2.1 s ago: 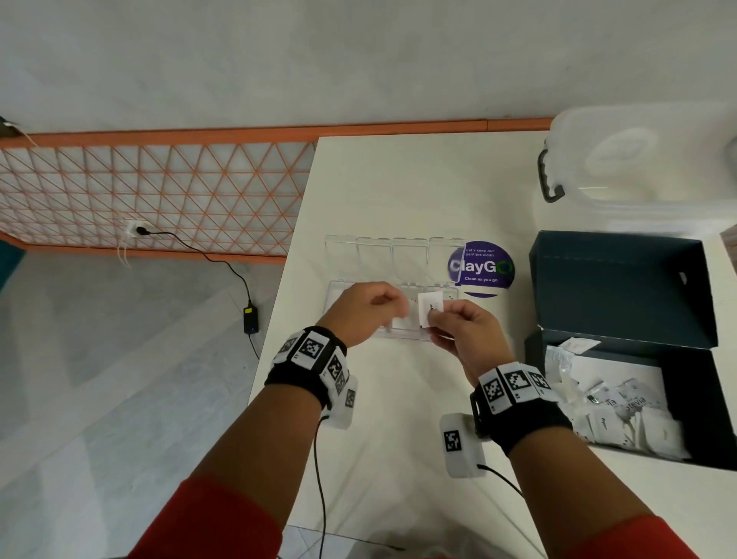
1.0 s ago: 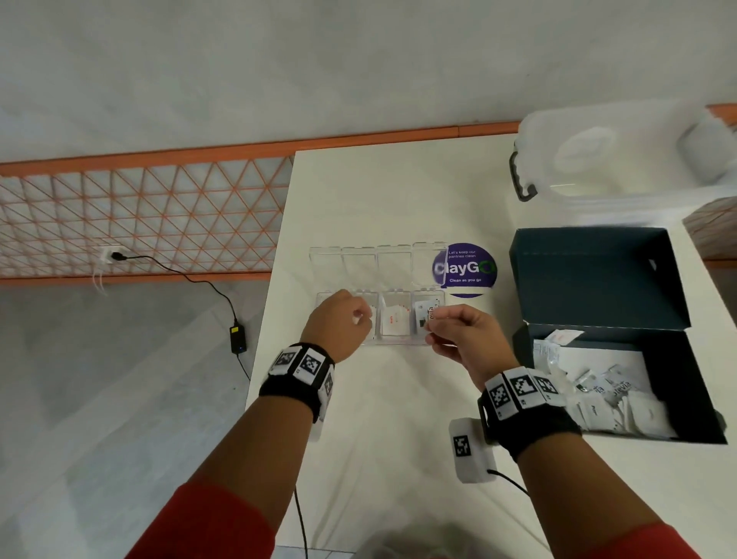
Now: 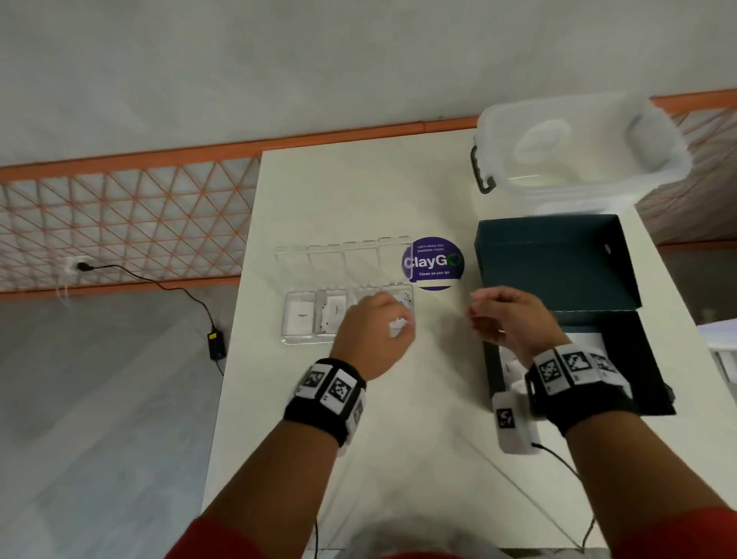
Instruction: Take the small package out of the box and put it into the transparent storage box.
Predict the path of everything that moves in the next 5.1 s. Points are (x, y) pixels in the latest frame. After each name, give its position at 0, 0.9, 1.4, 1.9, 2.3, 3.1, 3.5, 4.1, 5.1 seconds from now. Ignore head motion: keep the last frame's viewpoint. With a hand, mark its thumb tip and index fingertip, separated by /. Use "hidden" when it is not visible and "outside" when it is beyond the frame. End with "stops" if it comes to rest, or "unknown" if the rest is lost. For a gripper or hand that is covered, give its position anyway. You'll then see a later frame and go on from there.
bunch of small white packets: hidden hidden (511, 362) (518, 365) (550, 332) (402, 310) (368, 297) (366, 294) (367, 308)
left hand: (410, 324)/(411, 321) (541, 421)/(495, 335) (541, 420)/(496, 334) (545, 422)/(499, 336) (582, 359)/(516, 303) (383, 275)/(392, 277) (344, 283)/(343, 280) (329, 283)/(325, 274) (333, 284)/(339, 300)
right hand: (473, 304)/(471, 300) (519, 400)/(508, 380) (520, 412)/(503, 391) (533, 389)/(495, 366) (544, 349)/(518, 316) (383, 283)/(379, 260) (356, 284)/(351, 272) (354, 283)/(351, 272) (369, 296)/(360, 288)

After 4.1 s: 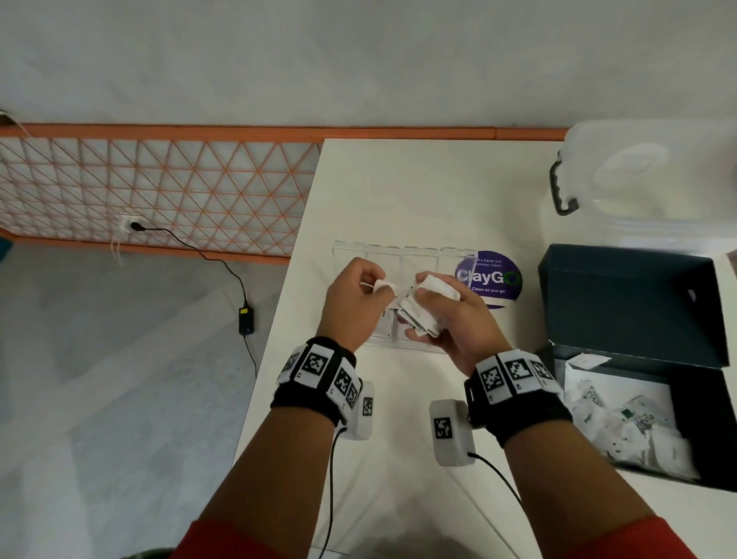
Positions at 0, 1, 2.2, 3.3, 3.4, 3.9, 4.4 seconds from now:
bunch of small white packets: (426, 305) (424, 320) (425, 325) (428, 345) (429, 344) (429, 336) (434, 333)
small white packet with dark print: (386, 289) hidden (350, 310) hidden hidden hidden hidden
left hand: (388, 288)/(386, 279) (395, 290)/(396, 307) (335, 304)/(336, 297) (411, 317)/(411, 314) (410, 313)/(412, 313) (409, 318)/(419, 285) (394, 302)/(403, 292)
right hand: (415, 292)/(413, 280) (428, 308)/(419, 298) (418, 311)/(419, 302) (418, 327)/(415, 314) (422, 329)/(419, 313) (421, 325)/(422, 310) (419, 332)/(424, 305)

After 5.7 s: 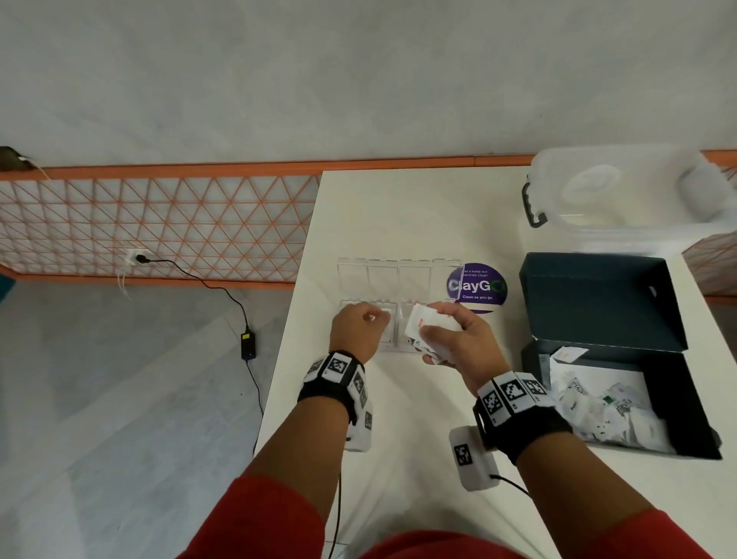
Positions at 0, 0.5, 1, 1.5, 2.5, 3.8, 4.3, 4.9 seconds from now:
bunch of small white packets: (428, 331) (440, 336) (457, 331) (468, 332) (433, 340) (437, 314) (437, 306) (433, 321)
small white packet with red print: hidden (412, 334) (414, 327) (408, 315) hidden hidden hidden hidden
small white packet with dark print: hidden hidden hidden hidden hidden hidden (402, 295) (381, 322)
left hand: (385, 311)/(385, 316) (408, 327)/(414, 314) (400, 326)/(401, 320) (402, 327)/(406, 316) (432, 341)/(424, 314) (427, 296)/(418, 290) (388, 300)/(389, 291) (384, 318)/(386, 320)
right hand: (421, 332)/(423, 313) (426, 336)/(430, 317) (440, 321)/(448, 307) (455, 323)/(464, 310) (437, 347)/(425, 319) (430, 330)/(425, 299) (429, 311)/(429, 287) (431, 325)/(432, 302)

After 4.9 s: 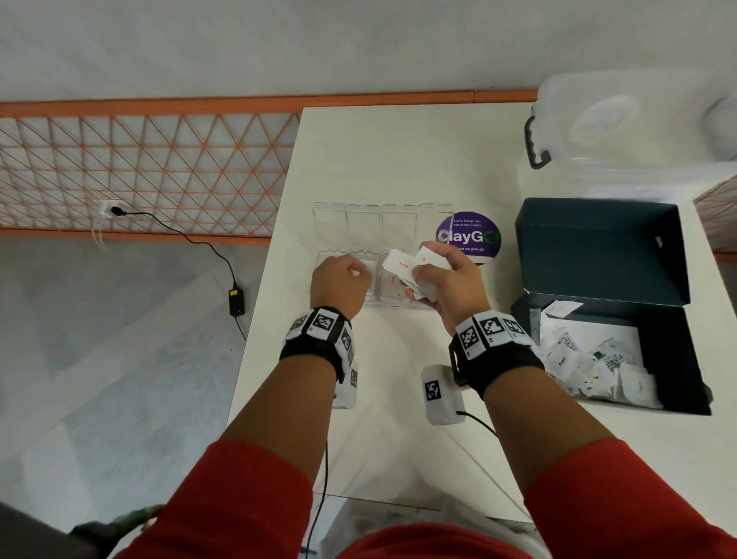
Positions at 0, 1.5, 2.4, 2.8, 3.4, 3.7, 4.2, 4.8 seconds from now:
bunch of small white packets: (417, 272) (444, 272) (428, 284) (434, 284) (432, 282) (431, 286) (423, 282) (422, 291)
small white packet with red print: (401, 264) (399, 278) hidden hidden (398, 282) (398, 282) hidden hidden
small white packet with dark print: hidden hidden hidden (400, 265) (360, 273) (359, 271) hidden hidden
left hand: (365, 270)/(367, 272) (397, 274)/(398, 262) (415, 274)/(416, 257) (395, 265)/(384, 264) (358, 275)/(356, 278) (360, 274)/(355, 279) (422, 288)/(413, 250) (415, 271)/(413, 246)
right hand: (414, 277)/(417, 252) (434, 272)/(444, 248) (434, 289)/(428, 263) (438, 288)/(434, 264) (437, 283)/(434, 261) (429, 283)/(429, 263) (416, 273)/(416, 263) (421, 298)/(413, 273)

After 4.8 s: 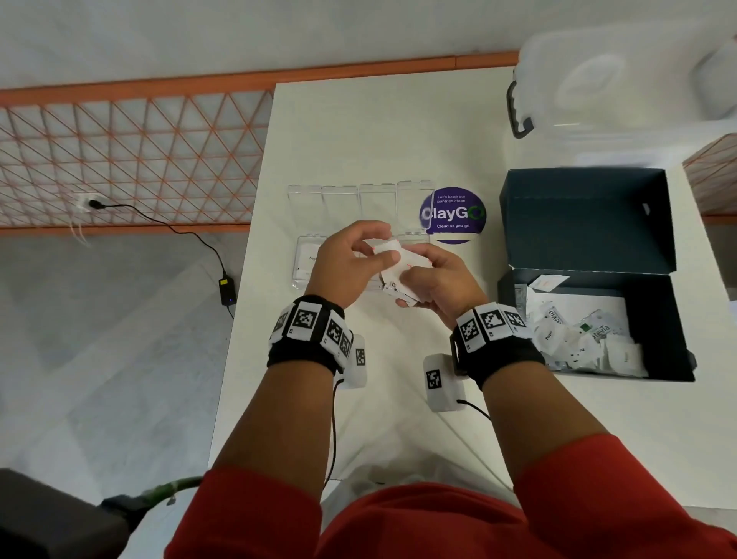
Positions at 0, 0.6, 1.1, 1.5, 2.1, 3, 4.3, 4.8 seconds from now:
bunch of small white packets: (403, 273) (444, 251) (436, 253) (422, 271) (410, 284) (416, 281) (426, 282) (433, 284)
small white packet with red print: hidden (372, 248) (379, 260) (379, 262) (379, 265) hidden hidden hidden
small white packet with red print: hidden hidden hidden (426, 258) (373, 234) hidden hidden hidden
small white packet with red print: hidden hidden hidden hidden hidden (418, 275) (379, 249) (383, 266)
left hand: (395, 252)/(391, 227) (359, 253)/(370, 229) (374, 259)/(375, 247) (404, 240)/(409, 237) (358, 218)/(368, 206) (375, 249)/(393, 245) (364, 234)/(373, 222) (400, 232)/(394, 225)
right hand: (402, 280)/(393, 254) (437, 253)/(439, 231) (431, 256)/(433, 233) (414, 273)/(411, 256) (401, 280)/(400, 266) (424, 280)/(406, 260) (416, 272)/(414, 262) (427, 271)/(414, 259)

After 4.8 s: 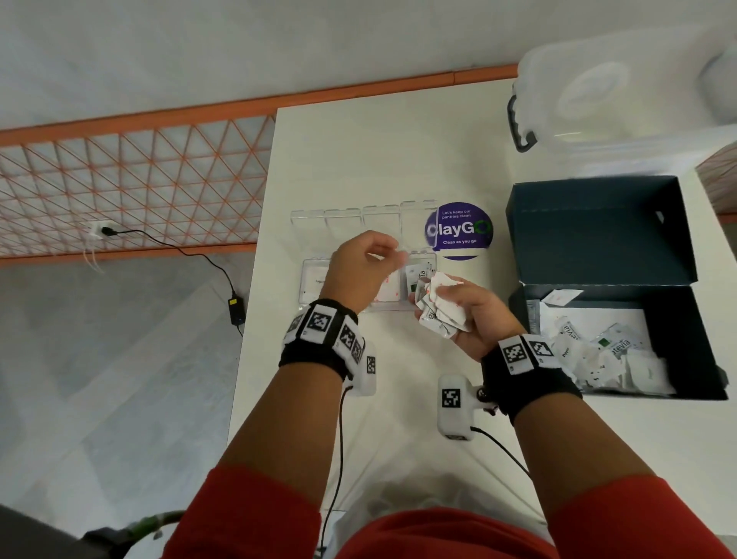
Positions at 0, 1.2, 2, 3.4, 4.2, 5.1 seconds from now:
bunch of small white packets: (442, 305) (417, 297) (441, 291) (432, 296) (425, 296) (423, 294)
small white packet with red print: hidden (394, 268) (388, 284) (385, 287) hidden hidden
small white packet with red print: hidden hidden hidden (379, 256) hidden (385, 287)
small white packet with red print: hidden hidden hidden hidden (413, 272) (376, 258)
left hand: (406, 253)/(399, 246) (381, 257)/(396, 249) (384, 269)/(389, 263) (371, 241)/(370, 230) (405, 274)/(403, 253) (364, 248)/(373, 235)
right hand: (435, 293)/(421, 281) (403, 289)/(404, 272) (438, 277)/(429, 261) (432, 283)/(420, 267) (414, 290)/(410, 269) (423, 289)/(406, 277)

